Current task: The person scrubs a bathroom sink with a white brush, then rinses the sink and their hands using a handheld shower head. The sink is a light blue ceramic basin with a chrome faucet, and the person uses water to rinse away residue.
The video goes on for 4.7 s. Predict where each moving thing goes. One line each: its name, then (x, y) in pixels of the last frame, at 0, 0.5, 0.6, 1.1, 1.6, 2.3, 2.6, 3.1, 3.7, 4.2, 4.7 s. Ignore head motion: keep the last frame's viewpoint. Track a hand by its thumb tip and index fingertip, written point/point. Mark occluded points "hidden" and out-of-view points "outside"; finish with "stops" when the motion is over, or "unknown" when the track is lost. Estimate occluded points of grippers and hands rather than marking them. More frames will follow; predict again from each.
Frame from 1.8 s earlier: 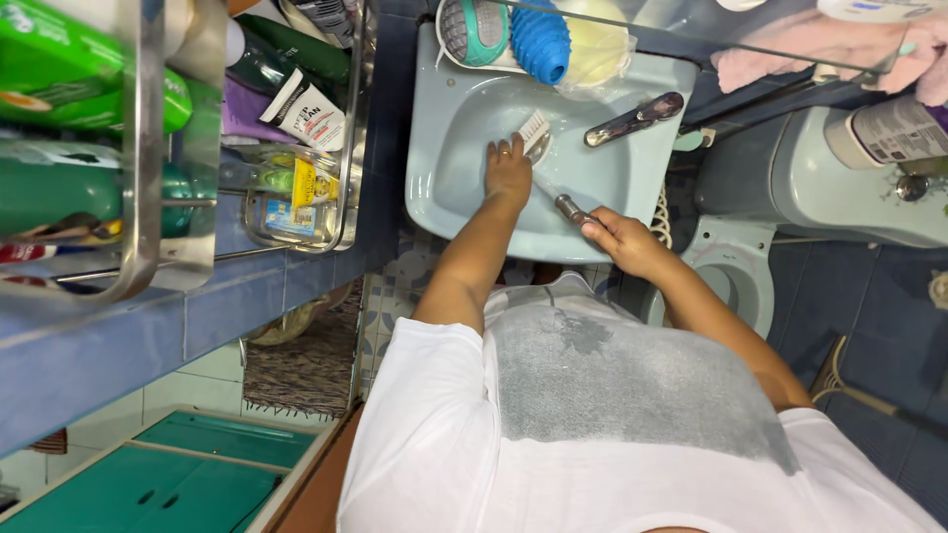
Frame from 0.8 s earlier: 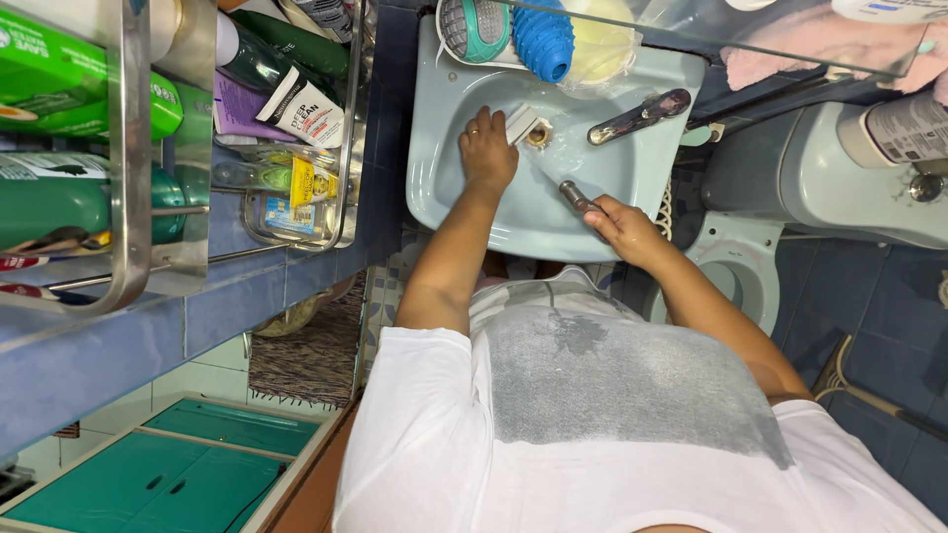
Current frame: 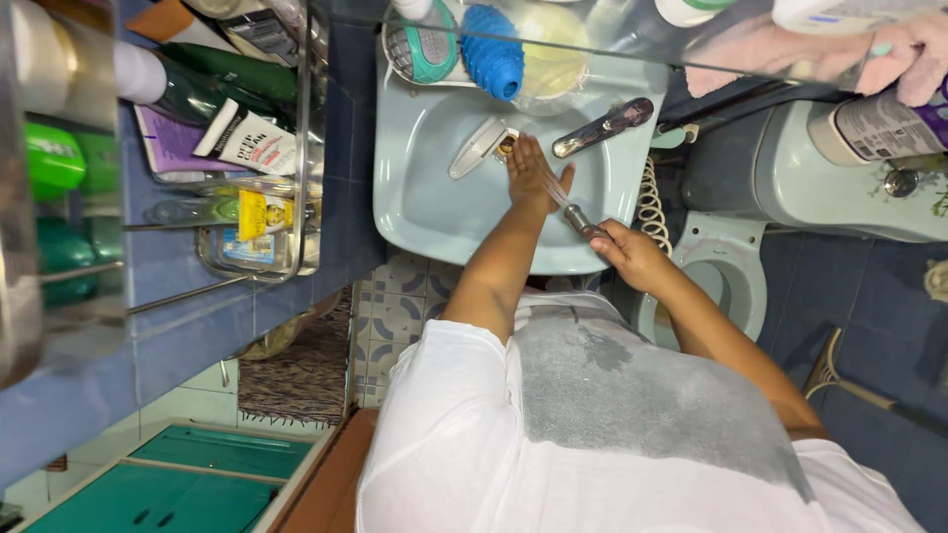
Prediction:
chrome handheld shower head: (587, 227) (595, 233) (591, 235) (589, 228) (588, 249) (565, 274) (547, 277) (526, 285) (495, 280) (496, 298) (503, 283)
left hand: (571, 166)/(528, 137) (557, 181)/(532, 154) (549, 194)/(532, 174) (535, 247)/(530, 223) (578, 307)/(565, 284) (573, 321)/(544, 288) (539, 297)/(542, 296) (495, 251)/(408, 262) (409, 210)/(362, 189) (463, 242)/(408, 236) (417, 209)/(369, 198)
right hand: (592, 241)/(594, 243) (603, 248)/(603, 247) (598, 250)/(600, 251) (598, 241)/(602, 246) (599, 265)/(599, 262) (576, 290)/(574, 285) (561, 292)/(561, 286) (540, 300)/(545, 295) (509, 297)/(513, 285) (514, 312)/(515, 306) (519, 299)/(519, 291)

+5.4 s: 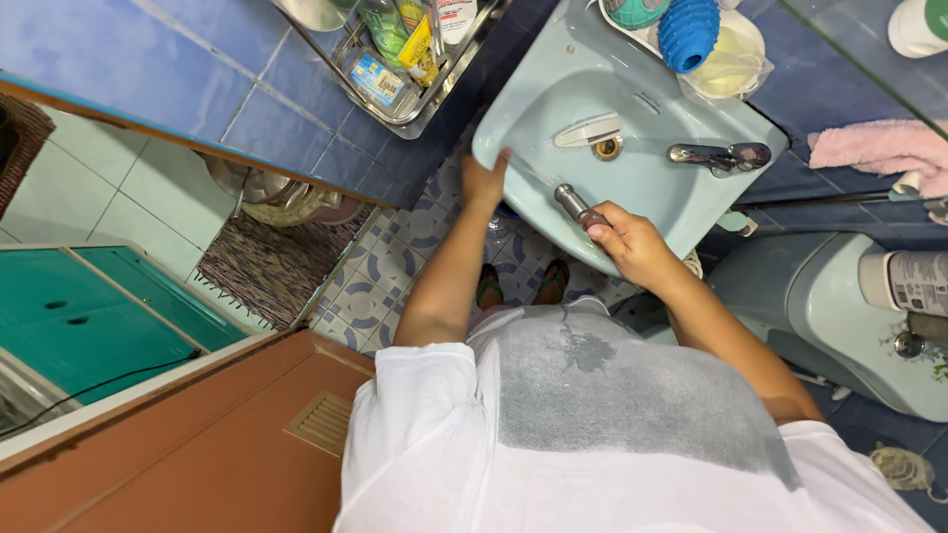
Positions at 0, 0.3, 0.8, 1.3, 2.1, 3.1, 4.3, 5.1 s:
chrome handheld shower head: (578, 207) (572, 195) (648, 146) (620, 167) (585, 248) (655, 287) (704, 280) (722, 264)
left hand: (509, 157)/(478, 160) (517, 156)/(491, 114) (557, 93)/(578, 53) (531, 111)/(538, 65) (567, 255)/(585, 222) (568, 241)/(587, 230) (657, 280)/(647, 228) (697, 229)/(669, 171)
right hand: (589, 226)/(586, 224) (585, 213)/(582, 209) (656, 166)/(650, 171) (631, 184)/(624, 188) (593, 264)/(595, 269) (659, 302)/(656, 312) (708, 296)/(700, 304) (728, 289)/(718, 289)

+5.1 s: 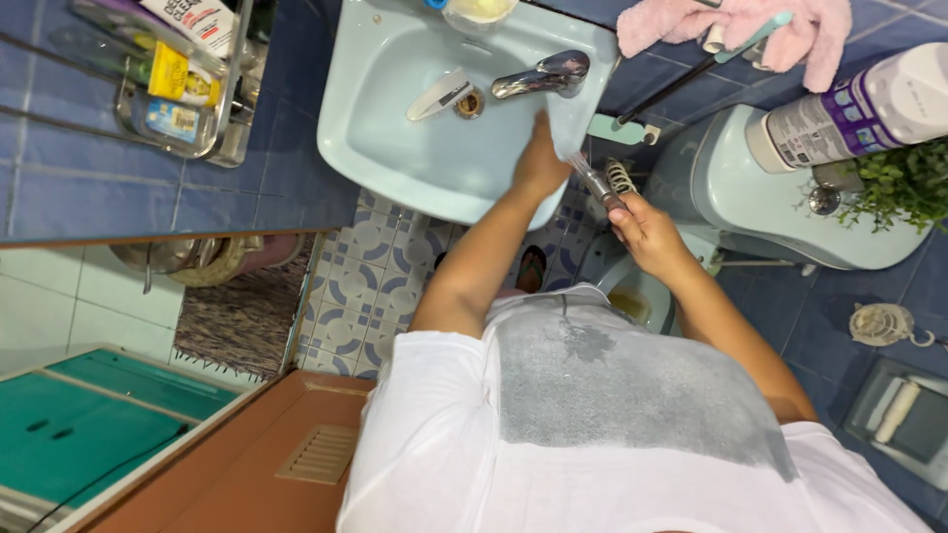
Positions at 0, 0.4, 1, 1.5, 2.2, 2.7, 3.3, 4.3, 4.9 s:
chrome handheld shower head: (600, 187) (600, 193) (611, 197) (612, 203) (603, 221) (588, 223) (570, 234) (497, 220) (465, 205)
left hand: (584, 155)/(539, 107) (582, 168)/(556, 117) (574, 174)/(572, 130) (574, 159)/(584, 111) (504, 216)/(520, 185) (544, 223)/(539, 173) (510, 217)/(525, 183) (448, 196)/(467, 170) (394, 181)/(392, 140)
right hand: (611, 211)/(608, 213) (611, 212)/(609, 217) (618, 215)/(614, 212) (620, 220)/(617, 218) (613, 234)/(613, 243) (601, 238)/(601, 245) (582, 249)/(583, 250) (507, 235)/(517, 236) (471, 220)/(485, 224)

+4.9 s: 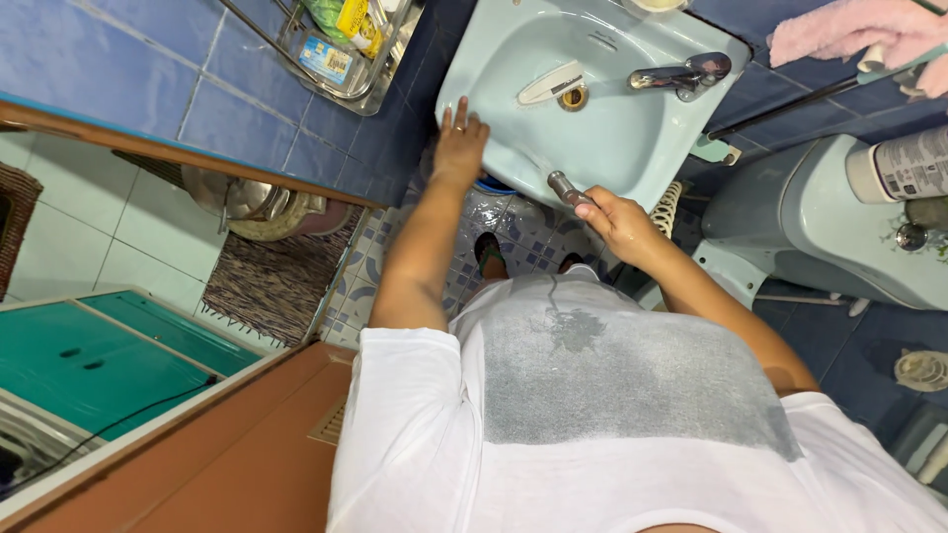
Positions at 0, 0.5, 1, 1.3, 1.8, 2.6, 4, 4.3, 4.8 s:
white scrub brush: (551, 83) (551, 83) (551, 83) (551, 83) (551, 83) (551, 83) (540, 112) (548, 107) (728, 33)
chrome handheld shower head: (569, 191) (595, 173) (662, 137) (667, 129) (675, 130) (702, 117) (549, 150) (565, 144) (613, 123)
left hand: (475, 166)/(483, 126) (583, 203)/(575, 169) (616, 91)/(632, 65) (653, 89)/(643, 67) (631, 70)/(639, 68) (636, 81)/(641, 70) (550, 150)/(567, 148) (590, 150)/(588, 151) (635, 132)/(627, 148)
right hand: (577, 205)/(581, 213) (604, 191)/(603, 197) (667, 158)/(653, 172) (673, 149)/(659, 162) (681, 148)/(665, 163) (706, 140)/(685, 149) (553, 116)/(547, 107) (569, 114)/(560, 130) (712, 54)/(727, 33)

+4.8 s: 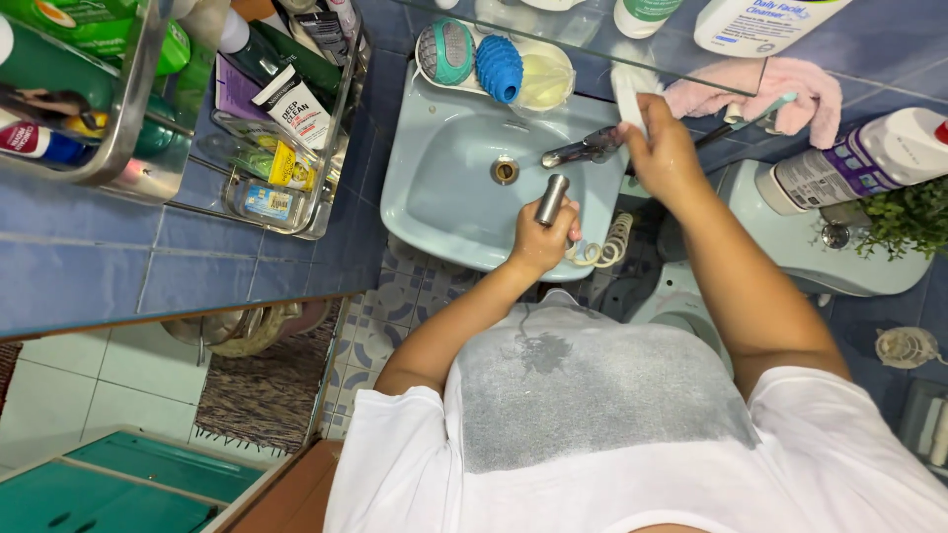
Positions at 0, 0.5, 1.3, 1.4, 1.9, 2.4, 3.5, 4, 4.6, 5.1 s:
white scrub brush: (633, 98) (575, 35) (602, 123) (590, 134) (594, 146) (599, 153) (594, 158) (625, 77) (556, 40) (613, 54)
chrome handheld shower head: (551, 203) (549, 184) (546, 179) (543, 184) (555, 177) (549, 175) (539, 180) stops
pink towel: (755, 89) (755, 89) (750, 83) (753, 86) (753, 89) (741, 84) (781, 81) stops
left hand: (573, 207)/(570, 222) (573, 188)/(572, 202) (571, 189)/(568, 202) (568, 189)/(565, 201) (589, 176)/(586, 181) (581, 173)/(583, 173) (575, 175)/(560, 162) (565, 171)/(566, 190) (564, 157)/(561, 187) (567, 162)/(561, 192)
right hand: (623, 124)/(631, 102) (568, 67)/(582, 55) (613, 169)/(612, 150) (604, 172)/(602, 153) (603, 184)/(600, 163) (709, 119)/(720, 88) (581, 202)/(581, 176) (616, 111)/(629, 92) (553, 47)/(563, 48) (594, 85)/(611, 73)

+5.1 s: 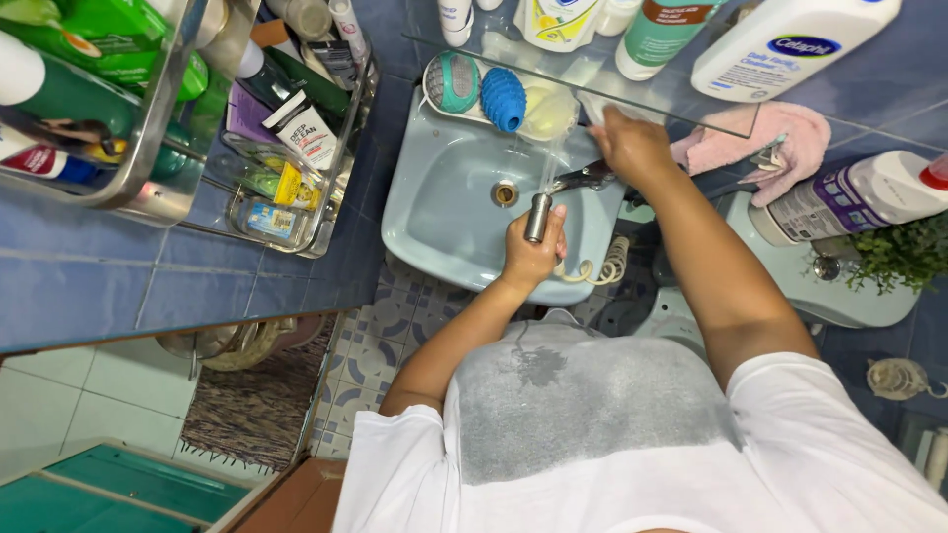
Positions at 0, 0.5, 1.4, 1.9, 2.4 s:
white scrub brush: (610, 107) (664, 103) (666, 99) (614, 128) (654, 88)
left hand: (564, 208)/(558, 235) (563, 210)/(558, 238) (567, 220)/(560, 248) stops
right hand: (592, 131)/(609, 121) (639, 128)/(651, 116) (652, 109)/(657, 115) (581, 139)/(602, 141) (637, 97)/(644, 95)

